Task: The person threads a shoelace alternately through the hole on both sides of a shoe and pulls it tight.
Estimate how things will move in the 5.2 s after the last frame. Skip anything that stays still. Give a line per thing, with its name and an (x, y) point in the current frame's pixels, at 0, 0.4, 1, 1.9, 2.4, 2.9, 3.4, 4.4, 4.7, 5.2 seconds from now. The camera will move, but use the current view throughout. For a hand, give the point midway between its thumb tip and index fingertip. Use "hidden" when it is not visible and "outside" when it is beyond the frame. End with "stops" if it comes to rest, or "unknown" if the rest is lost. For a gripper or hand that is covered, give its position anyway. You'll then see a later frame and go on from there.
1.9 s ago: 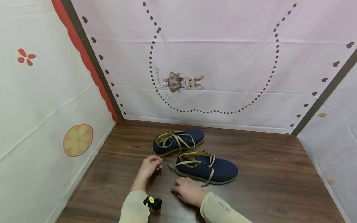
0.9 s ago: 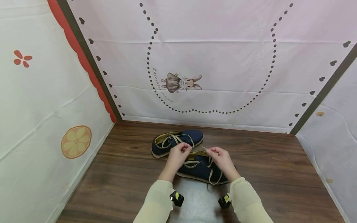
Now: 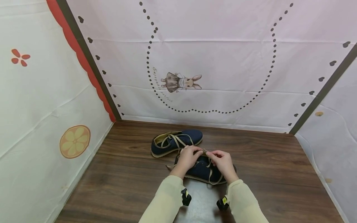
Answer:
beige shoelace: (211, 167) (210, 166) (210, 165) (210, 165) (210, 164) (210, 162) (210, 160) (207, 158) stops
left hand: (195, 150) (196, 151) (196, 152) (198, 156) (195, 156) (189, 148) (187, 147) (163, 137) (157, 136) (158, 142)
right hand: (200, 153) (205, 145) (201, 150) (200, 152) (199, 153) (208, 157) (205, 155) (203, 153) (202, 153) (202, 157)

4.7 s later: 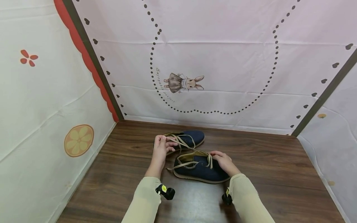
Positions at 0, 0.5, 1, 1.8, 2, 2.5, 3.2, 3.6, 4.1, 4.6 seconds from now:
beige shoelace: (209, 159) (209, 160) (209, 161) (209, 161) (209, 161) (209, 161) (197, 160) (198, 160) (201, 159) (203, 157)
left hand: (159, 136) (160, 142) (159, 140) (158, 143) (159, 144) (170, 150) (175, 148) (186, 153) (191, 159) (193, 160)
right hand: (204, 154) (203, 158) (205, 161) (204, 159) (203, 155) (201, 155) (196, 165) stops

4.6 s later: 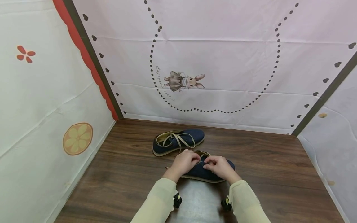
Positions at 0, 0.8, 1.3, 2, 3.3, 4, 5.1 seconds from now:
beige shoelace: (203, 157) (203, 156) (203, 158) (205, 161) (204, 159) (202, 164) (205, 161)
left hand: (193, 160) (193, 160) (186, 165) (184, 167) (169, 167) (183, 156) (189, 151)
right hand: (196, 165) (195, 167) (196, 167) (182, 187) (187, 173) (197, 153) (202, 140)

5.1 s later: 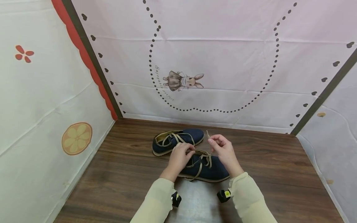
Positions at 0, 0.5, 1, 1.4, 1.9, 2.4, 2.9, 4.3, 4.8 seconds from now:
right hand: (201, 139) (196, 156) (197, 158) (195, 156) (193, 152) (192, 149) (209, 135) (210, 152) (212, 154)

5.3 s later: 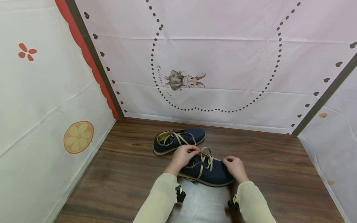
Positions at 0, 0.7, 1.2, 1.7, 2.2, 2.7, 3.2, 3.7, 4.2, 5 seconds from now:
navy blue shoe: (206, 171) (207, 175) (204, 172) (206, 172) (212, 165) (220, 156) (217, 149) (211, 143) stops
navy blue shoe: (178, 140) (178, 140) (178, 140) (178, 140) (178, 141) (166, 148) (165, 159) (182, 169) (201, 167) (200, 167)
beige shoelace: (206, 159) (207, 164) (206, 164) (207, 164) (216, 134) stops
beige shoelace: (178, 137) (178, 137) (178, 137) (178, 137) (178, 137) (178, 137) (178, 137) (178, 137) (178, 137) (203, 155)
left hand: (192, 150) (191, 161) (190, 180) (183, 168) (157, 149) (142, 154) (138, 161) (154, 169) (173, 168) (185, 164)
right hand: (215, 160) (211, 166) (201, 173) (203, 173) (214, 166) (219, 159) (217, 152) (212, 146) (204, 143) (193, 151)

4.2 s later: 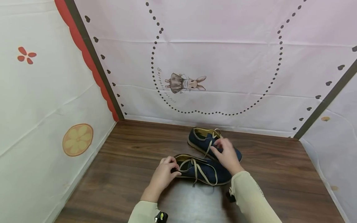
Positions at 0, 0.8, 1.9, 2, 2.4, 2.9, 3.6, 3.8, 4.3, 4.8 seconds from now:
beige shoelace: (199, 168) (203, 158) (203, 155) (201, 154) (196, 152) (187, 150) (189, 166) (185, 169) stops
left hand: (173, 171) (185, 167) (168, 159) (160, 155) (137, 146) (123, 149) (133, 148) (126, 145) (118, 146) (111, 144)
right hand: (204, 147) (193, 154) (228, 147) (232, 147) (241, 151) (233, 151) (230, 154) (236, 152) (238, 155) (247, 152)

